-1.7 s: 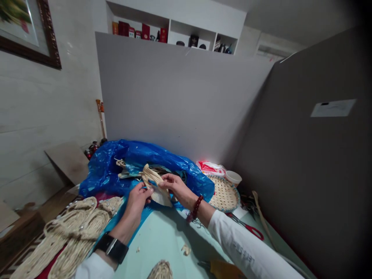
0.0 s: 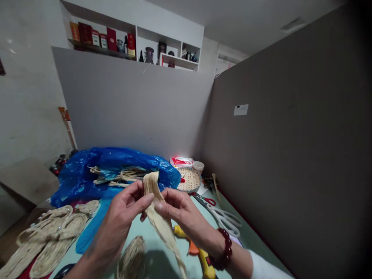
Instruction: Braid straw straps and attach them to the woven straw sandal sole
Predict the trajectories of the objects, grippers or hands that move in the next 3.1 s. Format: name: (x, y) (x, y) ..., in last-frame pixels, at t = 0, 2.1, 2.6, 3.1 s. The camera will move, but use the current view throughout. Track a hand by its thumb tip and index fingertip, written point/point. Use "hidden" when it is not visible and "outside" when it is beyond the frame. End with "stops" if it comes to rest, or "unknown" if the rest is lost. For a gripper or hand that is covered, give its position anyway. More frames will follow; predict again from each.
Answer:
pale corn husk strip: (159, 217) hidden hidden outside
right hand: (155, 206)/(158, 210) outside/(216, 264) outside/(220, 266) (186, 247)/(181, 248)

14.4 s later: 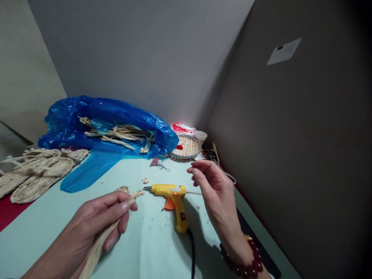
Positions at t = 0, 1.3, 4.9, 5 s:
pale corn husk strip: (105, 235) (127, 236) (120, 183) (123, 183)
pink binder clip: (155, 163) (155, 163) (166, 173) (170, 173)
left hand: (135, 200)/(131, 198) (133, 205)/(136, 188) (151, 163)/(149, 167) (155, 162)/(151, 168)
right hand: (193, 169)/(190, 166) (127, 214)/(131, 217) (171, 177)/(169, 171) (172, 173)/(170, 171)

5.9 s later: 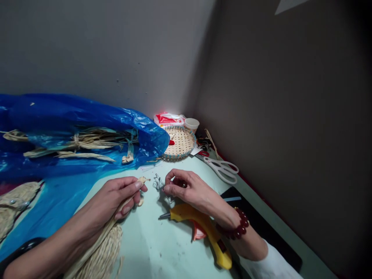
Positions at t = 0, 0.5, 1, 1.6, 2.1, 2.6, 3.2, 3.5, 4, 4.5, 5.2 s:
pale corn husk strip: (108, 228) (116, 224) (116, 223) (130, 218) (129, 209) (131, 209) (132, 210) (131, 210) (128, 208) (131, 208) (120, 229)
pink binder clip: (163, 186) (164, 186) (162, 184) (160, 181) stops
left hand: (146, 180)/(147, 190) (151, 183)/(149, 195) (150, 182)/(149, 190) (161, 180)/(161, 186) (158, 179)/(157, 181) (161, 184)/(161, 192) (161, 181)/(159, 189) (159, 180)/(159, 185) (159, 176)/(155, 189) (161, 180)/(157, 197) (160, 188)/(159, 198)
right hand: (164, 188)/(168, 190) (173, 196)/(165, 191) (164, 185)/(168, 188) (161, 191)/(163, 175) (170, 183)/(167, 176) (170, 182)/(166, 181) (160, 183)/(163, 179) (158, 183)/(166, 188) (164, 175)/(166, 187) (164, 174)/(165, 191) (163, 177)/(165, 171)

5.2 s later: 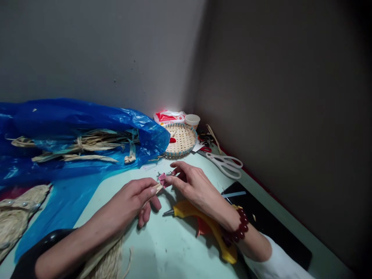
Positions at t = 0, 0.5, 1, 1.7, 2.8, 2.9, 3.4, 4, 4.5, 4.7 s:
pale corn husk strip: (125, 226) (167, 257) (178, 254) (179, 259) (173, 243) (170, 241) (187, 236) (179, 264) (178, 261) (182, 259)
pink binder clip: (163, 179) (156, 188) (161, 192) (159, 194) (158, 196) (157, 196) (158, 198) (158, 197) (159, 194) (159, 194)
left hand: (162, 186)/(162, 196) (170, 209)/(162, 214) (177, 224)/(161, 228) (179, 230)/(165, 226) (164, 237)/(157, 225) (156, 238)/(148, 235) (158, 229)/(148, 242) (179, 238)/(163, 239) (180, 227)/(178, 232) (181, 227)/(176, 236)
right hand: (165, 175)/(167, 169) (158, 211)/(163, 205) (180, 215)/(173, 207) (173, 225)/(174, 207) (173, 226)/(172, 204) (177, 221)/(175, 203) (178, 217)/(180, 219) (178, 228)/(179, 233) (178, 225)/(181, 232) (182, 223)/(184, 230)

